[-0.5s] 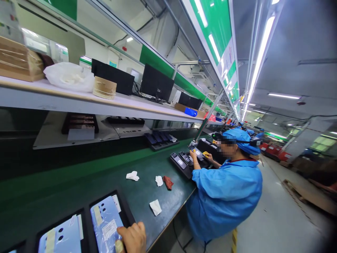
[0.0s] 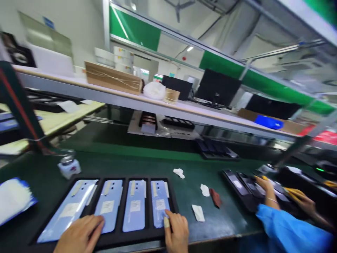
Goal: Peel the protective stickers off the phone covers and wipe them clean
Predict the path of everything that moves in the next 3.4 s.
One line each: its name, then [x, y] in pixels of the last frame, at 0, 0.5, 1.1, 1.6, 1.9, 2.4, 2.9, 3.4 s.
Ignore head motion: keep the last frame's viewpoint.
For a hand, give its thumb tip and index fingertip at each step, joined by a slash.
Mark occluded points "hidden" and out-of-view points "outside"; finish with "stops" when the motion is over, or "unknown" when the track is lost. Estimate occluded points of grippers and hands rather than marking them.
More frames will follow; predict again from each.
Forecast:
light blue phone: [135, 205] [135, 205] [135, 205] [141, 209] [139, 205] [137, 193] stops
light blue phone: [161, 203] [161, 203] [161, 203] [162, 207] [163, 203] [161, 194] stops
left hand: [102, 223]/[102, 222] [110, 219]/[116, 212] [140, 203]/[131, 186] [132, 196]/[127, 189] [138, 197]/[132, 183] [124, 200]/[121, 182] [107, 201]/[101, 191] [112, 200]/[106, 187]
right hand: [167, 218]/[165, 211] [167, 215]/[167, 207] [169, 205]/[174, 194] [165, 208]/[171, 193] [168, 205]/[174, 191] [166, 198]/[169, 188] stops

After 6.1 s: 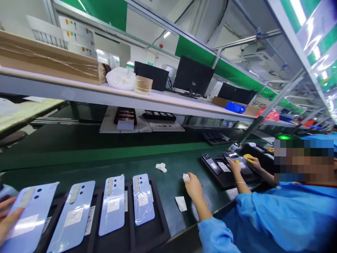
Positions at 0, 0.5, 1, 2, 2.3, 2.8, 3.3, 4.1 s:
crumpled white wipe: [186, 178] [185, 175] [174, 191] [119, 207] [111, 219] [111, 235] [93, 236] outside
right hand: [186, 179]/[186, 173] [185, 176]/[185, 172] [177, 192]/[178, 180] [121, 222]/[117, 209] [110, 232]/[109, 214] [119, 221]/[124, 207] [91, 235]/[103, 212] outside

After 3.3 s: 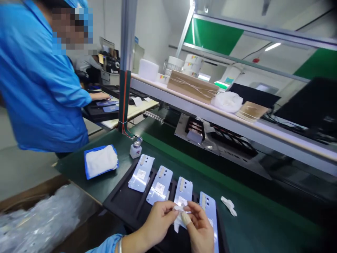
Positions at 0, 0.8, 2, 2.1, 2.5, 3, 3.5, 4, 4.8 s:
light blue phone: [209, 216] [209, 216] [209, 216] [209, 216] [209, 216] [214, 223] [218, 224] [215, 223] [214, 223]
crumpled white wipe: [180, 215] [132, 172] [152, 145] [180, 162] [228, 237] [243, 242] [256, 250] [242, 204] [232, 201]
left hand: [182, 211]/[185, 214] [134, 178]/[132, 167] unknown
right hand: [184, 215]/[187, 203] [140, 174]/[138, 168] [154, 152]/[152, 145] [179, 167]/[179, 162] [228, 234]/[228, 228] [235, 240]/[236, 233] [246, 251]/[247, 243] [239, 218]/[228, 208] [226, 200]/[220, 193]

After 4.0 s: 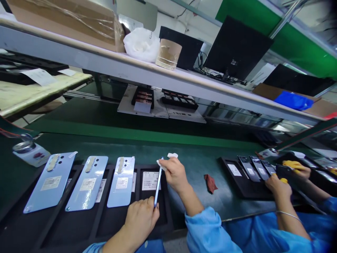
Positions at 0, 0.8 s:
right hand: [167, 173]/[158, 169] [165, 159]/[161, 155]

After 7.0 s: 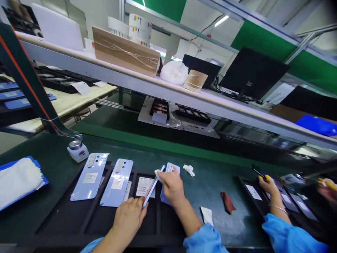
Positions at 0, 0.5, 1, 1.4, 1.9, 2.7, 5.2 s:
light blue phone: [117, 183] [117, 183] [117, 183] [117, 183] [117, 183] [117, 183] [126, 185]
light blue phone: [153, 187] [153, 186] [159, 177] [156, 188] [147, 194] [148, 200] [145, 181]
crumpled white wipe: [158, 174] [166, 163] [179, 172] [170, 179] [175, 183] [164, 174] [160, 201]
left hand: [143, 203]/[143, 202] [143, 202]/[141, 204] [153, 184]/[153, 184] [150, 200]/[153, 192] [147, 187]/[149, 183] [152, 189]/[152, 188] [123, 203]/[122, 189]
right hand: [165, 183]/[154, 177] [169, 167]/[164, 163] [177, 169]/[176, 163] [174, 178]/[168, 173] [177, 182]/[174, 176] [167, 182]/[165, 178] [162, 199]/[158, 195]

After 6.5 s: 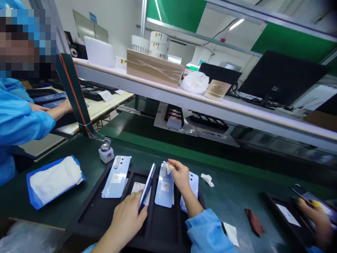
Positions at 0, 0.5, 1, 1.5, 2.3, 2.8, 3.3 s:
light blue phone: [147, 187] [154, 185] [152, 191] [146, 212] [150, 193] [149, 191] [145, 188]
crumpled white wipe: [167, 167] [159, 174] [159, 178] [159, 175] [156, 205] [141, 219] [155, 196]
left hand: [145, 201]/[145, 192] [150, 192]/[150, 190] [147, 199]/[147, 192] [148, 188]/[148, 192] [149, 178]/[154, 184] [147, 178]/[150, 184] [144, 175]/[145, 179]
right hand: [168, 165]/[167, 161] [165, 173]/[162, 166] [167, 181]/[162, 176] [163, 185]/[159, 180] [161, 221]/[157, 219] [155, 226]/[146, 218] [165, 203]/[160, 198]

